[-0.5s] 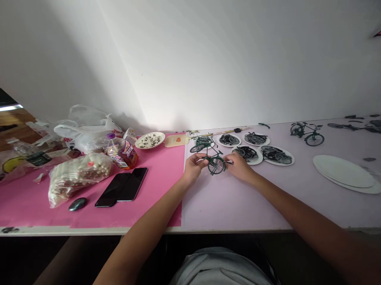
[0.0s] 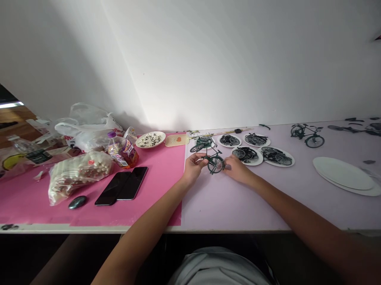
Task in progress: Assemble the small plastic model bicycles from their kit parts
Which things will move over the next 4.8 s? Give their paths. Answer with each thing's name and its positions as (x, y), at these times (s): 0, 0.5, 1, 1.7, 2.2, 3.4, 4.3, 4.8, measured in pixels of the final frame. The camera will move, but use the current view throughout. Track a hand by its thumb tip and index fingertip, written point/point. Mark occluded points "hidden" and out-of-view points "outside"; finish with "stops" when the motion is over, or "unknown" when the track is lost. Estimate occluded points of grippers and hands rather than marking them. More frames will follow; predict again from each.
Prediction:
dark green model bicycle: (209, 156) (212, 157) (212, 159) (214, 160) (214, 161) (215, 163) (217, 166) (217, 166)
left hand: (211, 160)/(205, 157) (213, 163)/(209, 159) (213, 163)/(209, 160) (214, 164)/(210, 161) (215, 165)/(211, 162) (217, 167)/(213, 163) stops
right hand: (220, 170)/(224, 171) (225, 170)/(224, 171) (224, 171)/(222, 171) (227, 170)/(223, 171) (230, 169)/(224, 171) (221, 161)/(219, 165) (219, 165)/(217, 169) (218, 166)/(216, 167)

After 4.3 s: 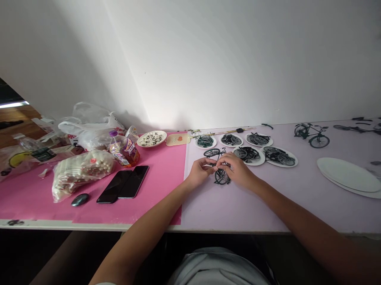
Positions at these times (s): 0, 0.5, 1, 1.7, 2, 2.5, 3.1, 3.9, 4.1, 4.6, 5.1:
dark green model bicycle: (218, 165) (218, 166) (218, 166) (218, 165) (215, 160) (212, 159) stops
small black screwdriver: (227, 165) (228, 165) (229, 164) (230, 161) (231, 160) (228, 164) (236, 155) (227, 158) stops
left hand: (221, 169)/(216, 165) (221, 168)/(216, 164) (222, 167)/(216, 165) (221, 168)/(216, 164) (218, 164)/(212, 161) (214, 161)/(209, 158) (210, 159)/(205, 156) (212, 160)/(207, 157) stops
right hand: (220, 165)/(218, 169) (219, 166)/(217, 167) (219, 166)/(217, 167) (220, 164)/(219, 165) (226, 156)/(225, 156) (228, 164)/(228, 167) (229, 152)/(229, 154) (222, 158)/(222, 159) stops

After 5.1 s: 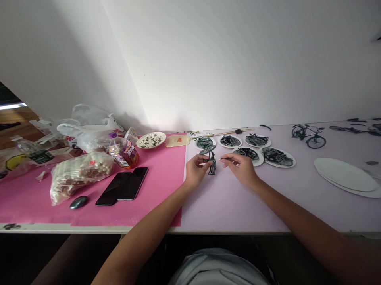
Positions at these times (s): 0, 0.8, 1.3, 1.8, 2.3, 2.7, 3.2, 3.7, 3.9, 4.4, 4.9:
right hand: (222, 160)/(222, 160) (222, 159)/(224, 167) (221, 161)/(225, 167) (220, 163)/(222, 163) (221, 162)/(224, 168) (221, 161)/(226, 170) (221, 163)/(224, 166) (220, 163)/(225, 168) (220, 162)/(226, 169) (221, 162)/(227, 170) (220, 164)/(224, 168)

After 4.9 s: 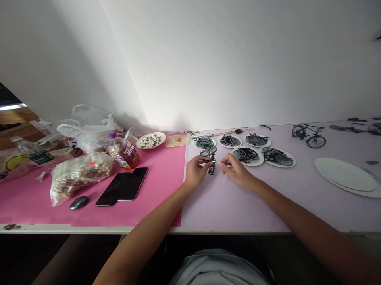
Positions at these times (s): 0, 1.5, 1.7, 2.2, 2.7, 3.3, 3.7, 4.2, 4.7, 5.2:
dark green model bicycle: (210, 159) (211, 159) (211, 159) (210, 159) (211, 159) (212, 158) (214, 158) (215, 158) (217, 161) (218, 162)
small black screwdriver: (225, 164) (225, 164) (225, 163) (225, 164) (226, 163) (233, 155) (236, 155) (237, 154) stops
left hand: (212, 162)/(209, 161) (212, 163)/(209, 161) (212, 163)/(209, 161) (212, 163)/(209, 161) (212, 163)/(208, 160) (213, 163)/(209, 157) (214, 164)/(211, 159) (221, 169)/(213, 159) (219, 169)/(215, 163) (221, 169)/(216, 165)
right hand: (220, 164)/(224, 168) (220, 163)/(225, 170) (220, 163)/(226, 171) (220, 164)/(224, 168) (220, 161)/(226, 170) (228, 154)/(229, 160) (222, 159)/(233, 161) (223, 158)/(235, 159) stops

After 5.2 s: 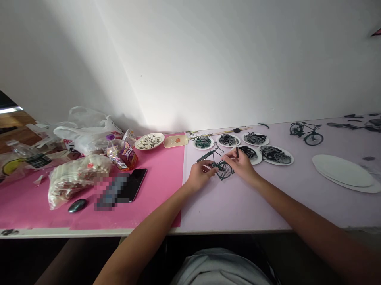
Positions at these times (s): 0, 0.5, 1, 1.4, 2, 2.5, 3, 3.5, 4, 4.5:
dark green model bicycle: (217, 162) (218, 163) (220, 162) (220, 160) (219, 165) (219, 168) (219, 170) (201, 155) (199, 155) (205, 157)
small black screwdriver: (237, 153) (238, 152) (239, 152) (240, 152) (233, 153) (228, 155) (223, 156) (224, 158) (212, 172) (212, 172)
left hand: (219, 168)/(215, 165) (221, 169)/(216, 166) (224, 171)/(220, 172) (223, 171)/(217, 163) (212, 160)/(208, 160) (210, 156)/(207, 167) (219, 165)/(215, 170) (199, 151)/(198, 156) (197, 151)/(199, 155) (206, 156)/(205, 153)
right hand: (222, 157)/(235, 158) (223, 156)/(236, 159) (225, 154)/(238, 159) (227, 153)/(239, 158) (223, 156)/(236, 159) (222, 157)/(235, 159) (221, 157)/(231, 161) (225, 157)/(225, 163) (222, 162)/(221, 160) (218, 163)/(211, 158)

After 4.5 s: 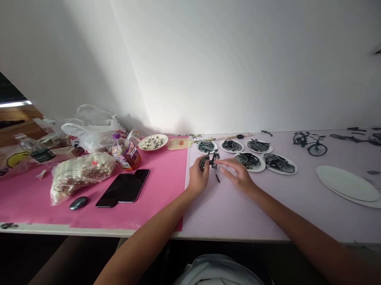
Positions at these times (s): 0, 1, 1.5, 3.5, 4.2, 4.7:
dark green model bicycle: (209, 162) (219, 163) (224, 160) (309, 144) stops
left hand: (209, 160)/(208, 158) (226, 191)/(224, 159) (222, 182)/(225, 159) (213, 175)/(218, 173) (217, 181)/(220, 178) (214, 181)/(219, 179)
right hand: (221, 169)/(215, 163) (224, 161)/(222, 160) (229, 157)/(229, 158) (297, 140)/(295, 137) (260, 149)/(258, 149) (254, 157)/(252, 155)

